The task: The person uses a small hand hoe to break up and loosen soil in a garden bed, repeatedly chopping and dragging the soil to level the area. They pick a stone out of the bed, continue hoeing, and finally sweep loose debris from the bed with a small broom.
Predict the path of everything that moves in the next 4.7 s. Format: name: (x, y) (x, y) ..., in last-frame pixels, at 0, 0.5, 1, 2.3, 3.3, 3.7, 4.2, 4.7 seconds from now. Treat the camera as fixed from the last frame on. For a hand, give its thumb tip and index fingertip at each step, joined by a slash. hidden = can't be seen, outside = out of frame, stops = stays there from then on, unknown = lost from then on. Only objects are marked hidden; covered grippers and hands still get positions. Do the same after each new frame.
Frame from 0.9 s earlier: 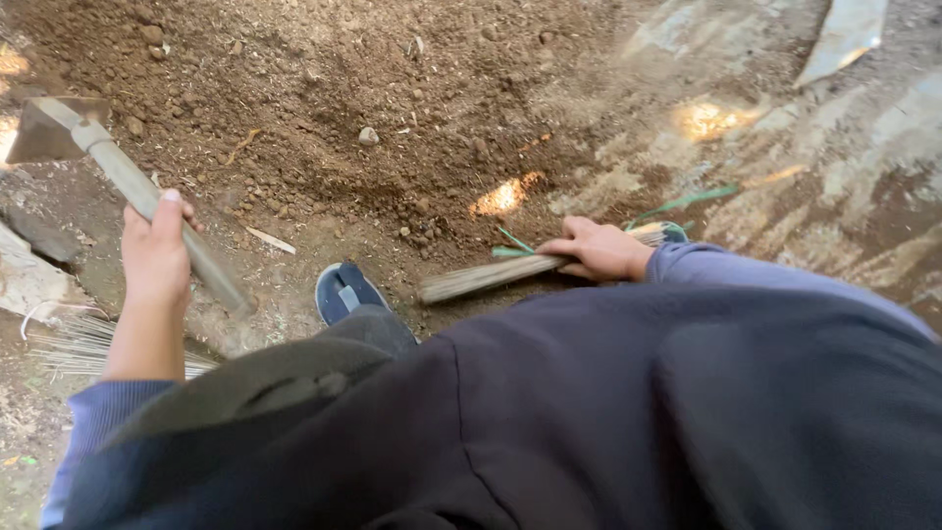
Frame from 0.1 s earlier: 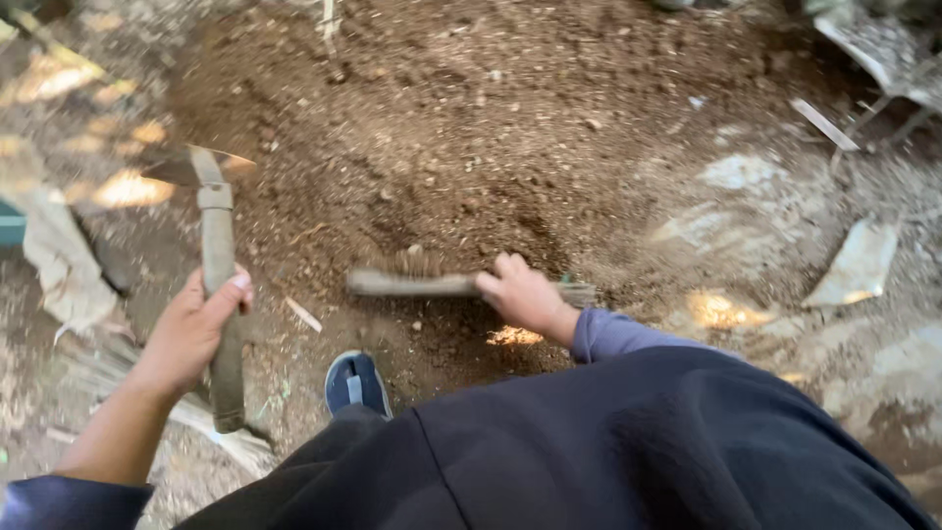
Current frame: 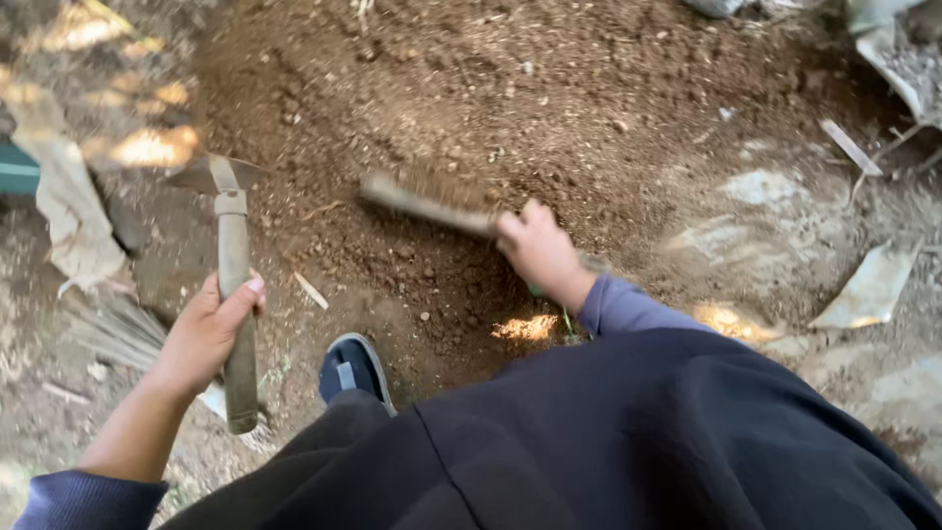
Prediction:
small hand hoe with wooden handle: (233, 272) (251, 286) (254, 285) (244, 321) (256, 333) stops
small stick hand broom: (478, 224) (580, 67) (519, 52) (394, 160) (547, 167) (473, 141) (318, 137) (373, 151)
green plastic tie string: (603, 312) (555, 241) (491, 209) (474, 271) (475, 209) (410, 236) (424, 255) (424, 255)
left hand: (255, 283)/(259, 291) (270, 281)/(271, 289) (271, 280)/(273, 288) (261, 316)/(267, 324) (272, 336)/(278, 340) stops
right hand: (501, 242)/(501, 231) (569, 104)/(591, 82) (508, 90)/(529, 71) (412, 193)/(417, 162) (523, 202)/(557, 168) (452, 175)/(481, 134) (336, 177)/(337, 132) (372, 185)/(380, 145)

